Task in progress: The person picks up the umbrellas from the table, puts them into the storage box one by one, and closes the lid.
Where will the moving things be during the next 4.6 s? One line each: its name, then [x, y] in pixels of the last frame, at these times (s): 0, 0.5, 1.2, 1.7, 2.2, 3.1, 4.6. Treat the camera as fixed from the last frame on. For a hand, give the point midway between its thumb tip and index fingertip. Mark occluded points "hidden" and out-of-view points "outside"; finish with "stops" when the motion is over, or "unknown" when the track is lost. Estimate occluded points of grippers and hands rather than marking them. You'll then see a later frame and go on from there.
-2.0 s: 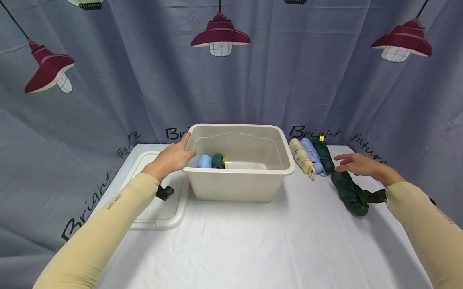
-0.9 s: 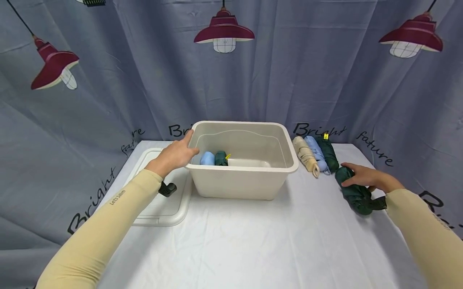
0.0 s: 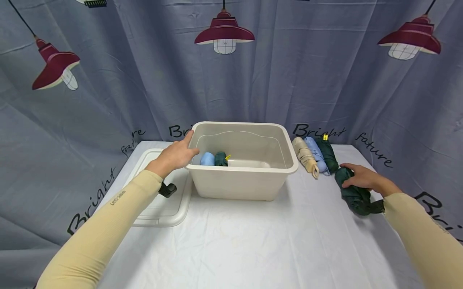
dark green folded umbrella: [354, 191] [353, 189] [347, 177] [342, 170] [337, 163] [320, 148] [272, 136]
right hand: [349, 176] [348, 173] [343, 159] [338, 152] [332, 146] [313, 130] [268, 121]

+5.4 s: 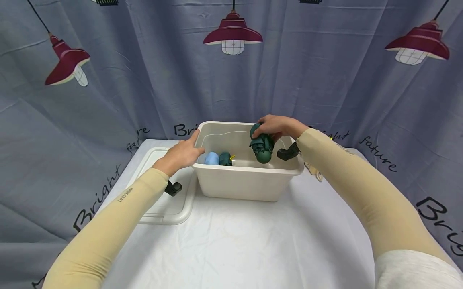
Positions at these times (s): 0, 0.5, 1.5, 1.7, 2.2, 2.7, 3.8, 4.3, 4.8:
dark green folded umbrella: [261, 144] [257, 148] [245, 159] [244, 160] stops
right hand: [259, 132] [254, 138] [243, 158] [241, 161] [239, 164] [239, 159] [239, 155] [241, 155] [245, 151]

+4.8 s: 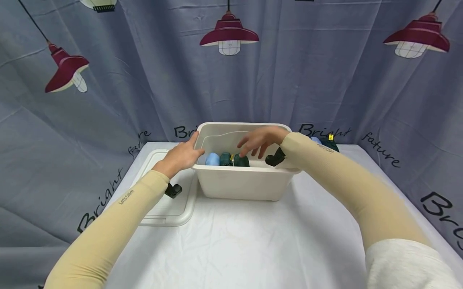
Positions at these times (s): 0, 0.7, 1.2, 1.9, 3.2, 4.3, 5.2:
dark green folded umbrella with yellow tag: [331, 146] [331, 146] [331, 146] [331, 146] [331, 146] [333, 153] [334, 157]
right hand: [244, 151] [262, 139] [280, 130] [304, 127] [334, 142] [337, 152] [338, 158]

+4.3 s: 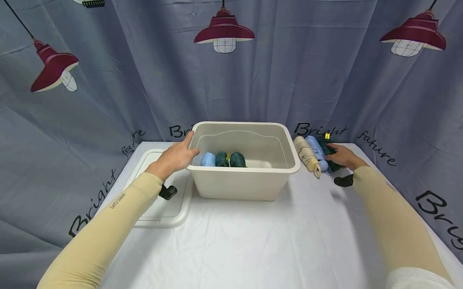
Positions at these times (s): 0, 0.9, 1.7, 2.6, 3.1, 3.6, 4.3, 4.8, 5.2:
dark green folded umbrella with yellow tag: [329, 153] [330, 157] [333, 160] [334, 163] [334, 164] [337, 164] [340, 158] [336, 152] [331, 148]
right hand: [333, 151] [335, 157] [341, 152] [338, 151] [338, 151] [343, 151] [345, 143] [341, 137] [335, 132]

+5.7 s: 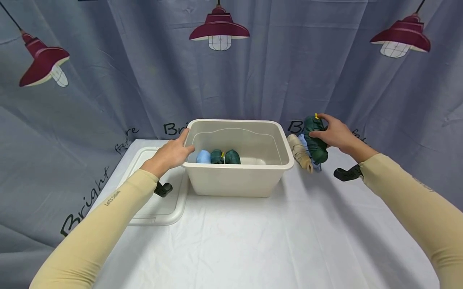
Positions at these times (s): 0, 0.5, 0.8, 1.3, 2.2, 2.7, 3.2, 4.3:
dark green folded umbrella with yellow tag: [315, 140] [307, 134] [301, 133] [286, 133] [262, 138] [256, 144] [253, 148] [248, 156]
right hand: [319, 122] [309, 118] [302, 116] [285, 116] [260, 124] [254, 132] [249, 141] [248, 156]

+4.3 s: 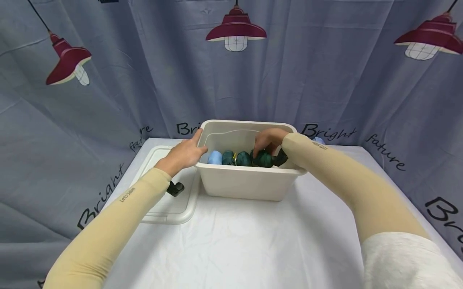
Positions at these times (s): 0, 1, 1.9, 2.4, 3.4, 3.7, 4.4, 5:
right hand: [261, 158] [259, 163] [261, 163] [260, 155] [264, 141] [269, 137] [287, 127] [303, 125]

